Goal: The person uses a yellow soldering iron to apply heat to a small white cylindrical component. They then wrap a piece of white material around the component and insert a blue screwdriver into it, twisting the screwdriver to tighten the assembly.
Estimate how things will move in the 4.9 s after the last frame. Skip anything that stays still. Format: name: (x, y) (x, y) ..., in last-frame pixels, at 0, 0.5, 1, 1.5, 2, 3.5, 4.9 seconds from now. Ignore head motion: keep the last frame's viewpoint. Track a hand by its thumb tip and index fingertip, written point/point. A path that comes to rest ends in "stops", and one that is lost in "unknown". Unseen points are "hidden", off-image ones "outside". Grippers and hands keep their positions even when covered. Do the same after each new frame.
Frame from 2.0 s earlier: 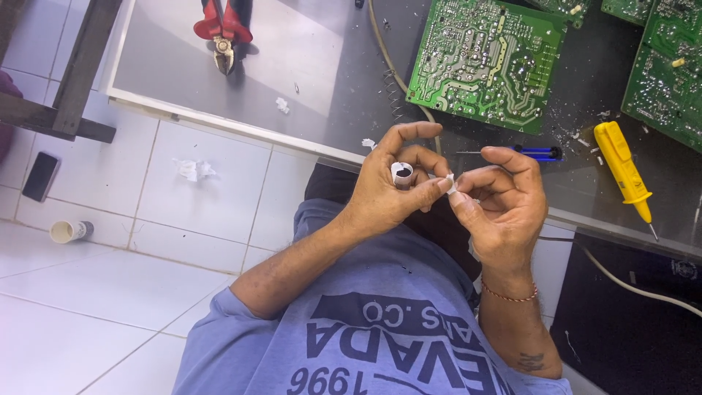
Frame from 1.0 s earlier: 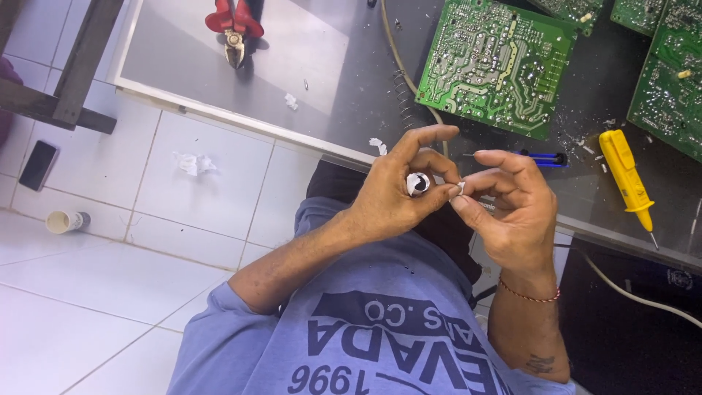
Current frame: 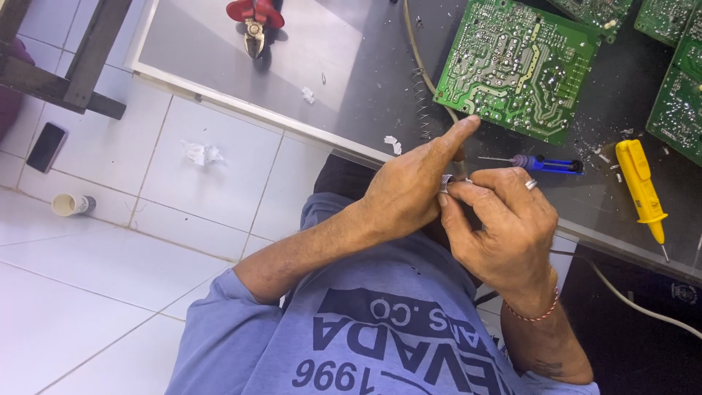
silver-white cylindrical pump barrel: (445, 183) (434, 186) (435, 190) (433, 193) (432, 194) (428, 202) (441, 206)
strip of white tape: (454, 183) (458, 185) (486, 201) (474, 187) (470, 192) (466, 201) (464, 203)
left hand: (446, 178)/(470, 122) (445, 199)/(457, 170) (440, 197)/(456, 175) (440, 203)/(457, 181) (442, 205)/(456, 180) (440, 213)/(452, 189) (450, 220)/(462, 191)
right hand: (451, 185)/(454, 191) (456, 190)/(465, 190) (492, 200)/(484, 187) (468, 192)/(512, 148) (463, 193)/(489, 166) (471, 209)/(471, 180) (470, 196)/(476, 198)

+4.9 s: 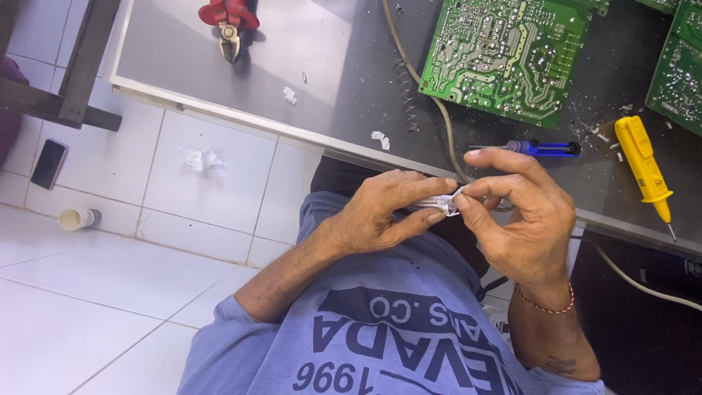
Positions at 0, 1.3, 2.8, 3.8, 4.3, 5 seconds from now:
silver-white cylindrical pump barrel: (430, 203) (391, 151) (373, 169) (391, 184) (393, 187) (401, 192)
strip of white tape: (453, 199) (398, 142) (388, 164) (409, 181) (409, 185) (417, 191)
metal coil spring: (407, 95) (407, 95) (482, 145) (477, 194) (462, 189) (436, 188)
left hand: (440, 216)/(450, 187) (388, 165)/(394, 142) (378, 175)/(383, 148) (400, 190)/(407, 162) (403, 195)/(408, 165) (412, 206)/(416, 174)
right hand: (459, 190)/(464, 193) (598, 185)/(607, 178) (495, 165)/(517, 153) (506, 213)/(541, 187) (479, 192)/(510, 175) (430, 195)/(450, 174)

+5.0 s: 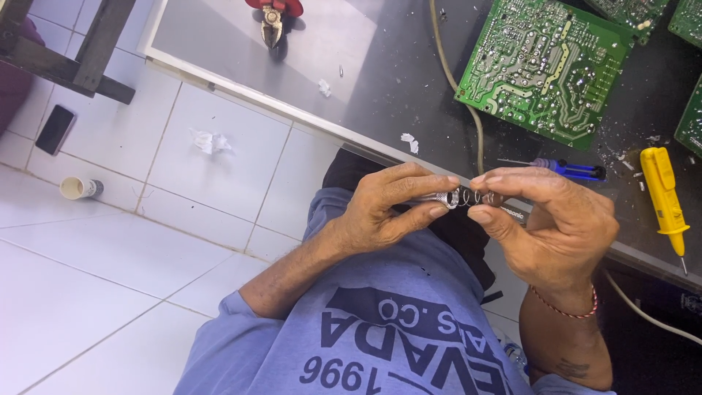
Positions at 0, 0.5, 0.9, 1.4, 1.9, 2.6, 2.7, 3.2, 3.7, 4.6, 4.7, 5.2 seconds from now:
silver-white cylindrical pump barrel: (434, 197) (436, 196) (433, 195) (441, 195) (445, 190) (446, 200) (448, 201) (453, 205) (454, 207) (456, 208) (445, 204) (447, 205)
strip of white tape: (451, 199) (452, 197) (446, 197) (451, 197) (455, 191) (461, 202) (462, 203) (468, 208) (468, 210) (466, 209) stops
blue screwdriver-like plunger: (568, 170) (568, 170) (568, 170) (568, 170) (556, 169) (564, 216) (555, 213) (513, 212) (499, 213) (486, 210) stops
left hand: (443, 212)/(452, 181) (443, 209)/(454, 179) (448, 206)/(461, 178) (442, 205)/(454, 181) (444, 200)/(456, 174) (451, 213)/(466, 183) (454, 214)/(469, 186) (460, 218)/(477, 189) (461, 219)/(477, 191) (458, 223)/(475, 189) (455, 222)/(465, 193) (456, 223)/(451, 199)
right hand: (467, 203)/(490, 185) (460, 214)/(476, 178) (450, 209)/(452, 197) (514, 208)/(522, 198) (556, 176)/(568, 160) (568, 228)/(580, 196) (558, 222)/(570, 196) (511, 218)/(526, 202) (503, 218)/(515, 203) (486, 221)/(498, 199) (485, 221)/(494, 199) (483, 220)/(492, 195)

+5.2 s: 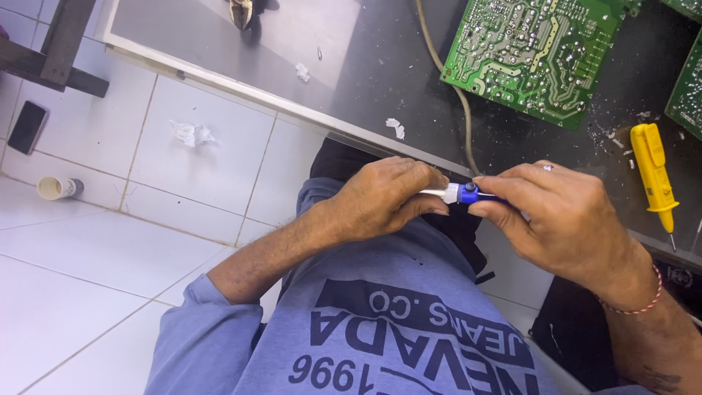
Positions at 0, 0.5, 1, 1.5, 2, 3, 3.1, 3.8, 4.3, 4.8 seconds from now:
silver-white cylindrical pump barrel: (434, 193) (430, 203) (439, 216) (431, 218) (435, 220) (439, 218) (437, 217) (423, 216) (440, 224) (430, 225)
strip of white tape: (451, 193) (449, 208) (452, 215) (444, 220) (447, 221) (451, 218) (448, 218) (438, 221) (447, 224) (447, 228)
blue screwdriver-like plunger: (474, 194) (471, 211) (485, 223) (458, 222) (463, 223) (465, 222) (487, 228) (460, 221) (467, 229) (468, 232)
left hand: (444, 212)/(439, 186) (442, 220)/(437, 200) (439, 223)/(445, 206) (431, 230)/(448, 208) (435, 231)/(451, 209) (438, 231)/(447, 207) (436, 229)/(446, 206) (435, 225)/(441, 216) (438, 232)/(447, 209) (439, 235)/(448, 220)
right hand: (472, 207)/(481, 181) (475, 218)/(482, 203) (470, 226)/(467, 218) (460, 236)/(465, 206) (466, 233)/(465, 213) (472, 224)/(460, 221) (467, 242)/(472, 199) (467, 228)/(470, 204) (479, 235)/(465, 237) (474, 238)/(473, 211)

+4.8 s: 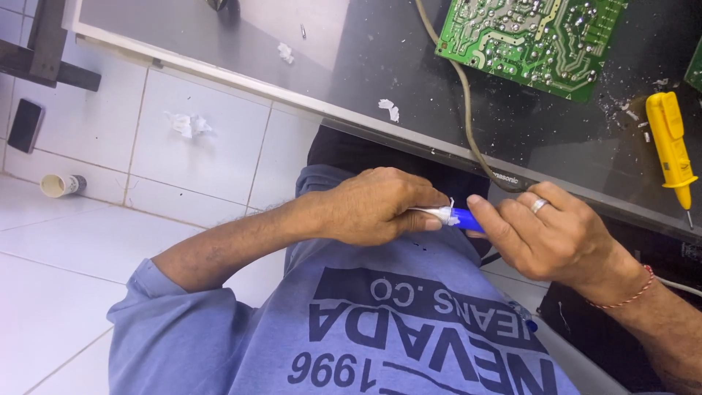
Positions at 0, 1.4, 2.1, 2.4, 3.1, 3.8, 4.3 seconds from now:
silver-white cylindrical pump barrel: (429, 213) (438, 200) (439, 205) (429, 202) (435, 206) (436, 206) (429, 211)
strip of white tape: (446, 215) (451, 201) (449, 204) (443, 204) (449, 209) (447, 208) (444, 213)
blue screwdriver-like plunger: (468, 221) (470, 203) (475, 206) (470, 207) (470, 211) (466, 216) (467, 219)
left hand: (438, 224)/(448, 207) (445, 212)/(449, 213) (438, 215)/(446, 197) (437, 213)/(430, 214) (444, 217)/(427, 218) (438, 217)/(442, 197) (436, 221)/(432, 215)
right hand: (475, 226)/(473, 197) (474, 213)/(479, 197) (477, 214)/(482, 219) (473, 224)/(482, 189) (478, 224)/(477, 198) (479, 221)/(465, 220) (463, 234)/(467, 202)

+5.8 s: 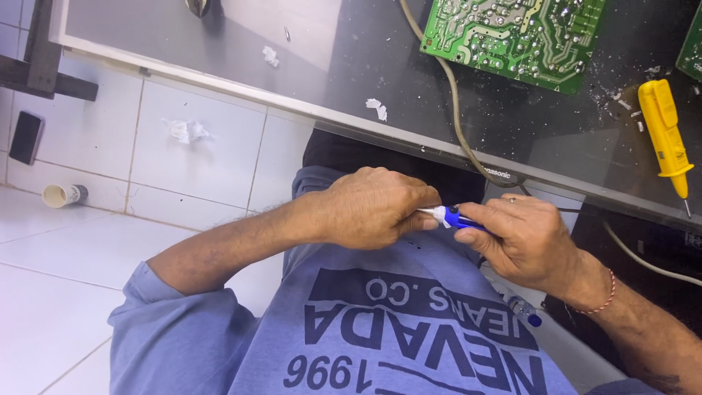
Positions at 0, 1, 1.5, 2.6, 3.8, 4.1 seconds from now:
silver-white cylindrical pump barrel: (428, 212) (426, 206) (426, 206) (434, 190) (466, 160) (478, 166)
strip of white tape: (441, 215) (435, 209) (438, 210) (460, 163) (488, 155) (490, 163)
blue screwdriver-like plunger: (463, 221) (449, 212) (459, 214) (503, 120) (545, 126) (548, 138)
left hand: (437, 223)/(432, 213) (433, 216)/(408, 221) (436, 218)/(419, 217) (448, 153)/(470, 158) (471, 167)/(491, 131) (472, 172)/(495, 145)
right hand: (459, 238)/(461, 209) (458, 230)/(461, 197) (458, 223)/(462, 197) (475, 177)/(494, 160) (498, 162)/(510, 161) (502, 164)/(503, 171)

